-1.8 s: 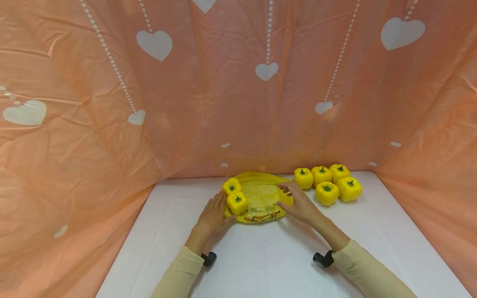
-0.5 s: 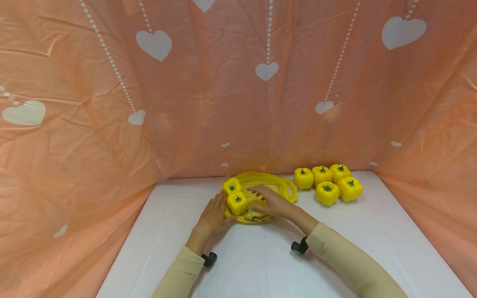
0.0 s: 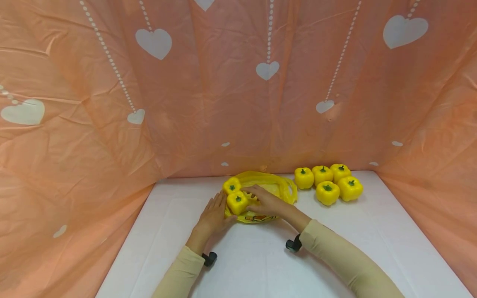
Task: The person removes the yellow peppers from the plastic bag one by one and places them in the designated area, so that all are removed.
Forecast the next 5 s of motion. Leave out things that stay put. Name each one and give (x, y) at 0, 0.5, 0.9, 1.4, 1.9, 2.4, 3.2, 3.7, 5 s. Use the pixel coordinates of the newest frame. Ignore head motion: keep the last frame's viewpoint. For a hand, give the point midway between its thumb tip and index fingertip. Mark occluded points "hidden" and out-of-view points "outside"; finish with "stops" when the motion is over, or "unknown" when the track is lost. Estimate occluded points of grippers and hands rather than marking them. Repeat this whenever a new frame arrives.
yellow bell pepper: (237, 202) (238, 202) (239, 203) (243, 203) (250, 199) (257, 196) (269, 192) (279, 188) (303, 188)
right hand: (240, 200) (239, 200) (241, 201) (244, 202) (252, 200) (259, 197) (271, 194) (282, 191) (305, 192)

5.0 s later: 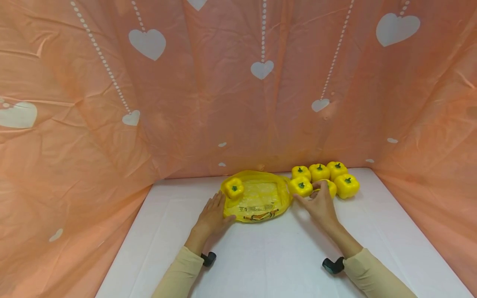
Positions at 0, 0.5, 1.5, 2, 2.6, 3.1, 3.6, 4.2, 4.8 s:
right hand: (302, 190) (305, 195) (305, 197) (305, 197) (307, 195) (308, 193) (296, 192) (278, 192) (262, 188)

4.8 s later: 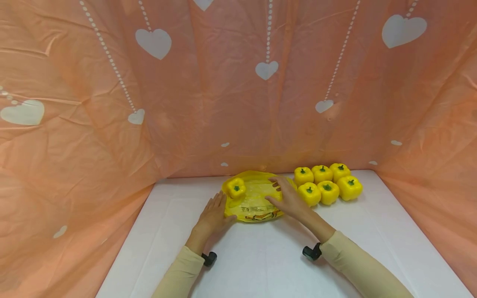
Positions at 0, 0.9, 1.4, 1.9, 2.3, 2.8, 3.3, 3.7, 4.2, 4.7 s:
yellow bell pepper: (236, 188) (236, 188) (236, 188) (236, 188) (236, 187) (236, 187) (239, 185) (242, 184) (246, 183) (250, 184)
right hand: (264, 188) (249, 186) (243, 187) (240, 186) (237, 186) (237, 186) (240, 186) (243, 186) (246, 184) (251, 187)

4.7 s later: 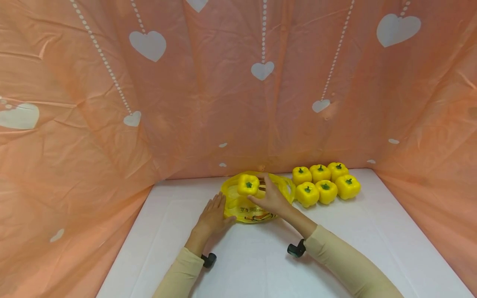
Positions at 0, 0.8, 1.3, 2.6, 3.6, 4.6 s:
yellow bell pepper: (248, 185) (261, 191) (273, 193) (300, 210) (312, 214) (312, 212)
right hand: (249, 187) (261, 192) (273, 195) (300, 210) (313, 213) (315, 210)

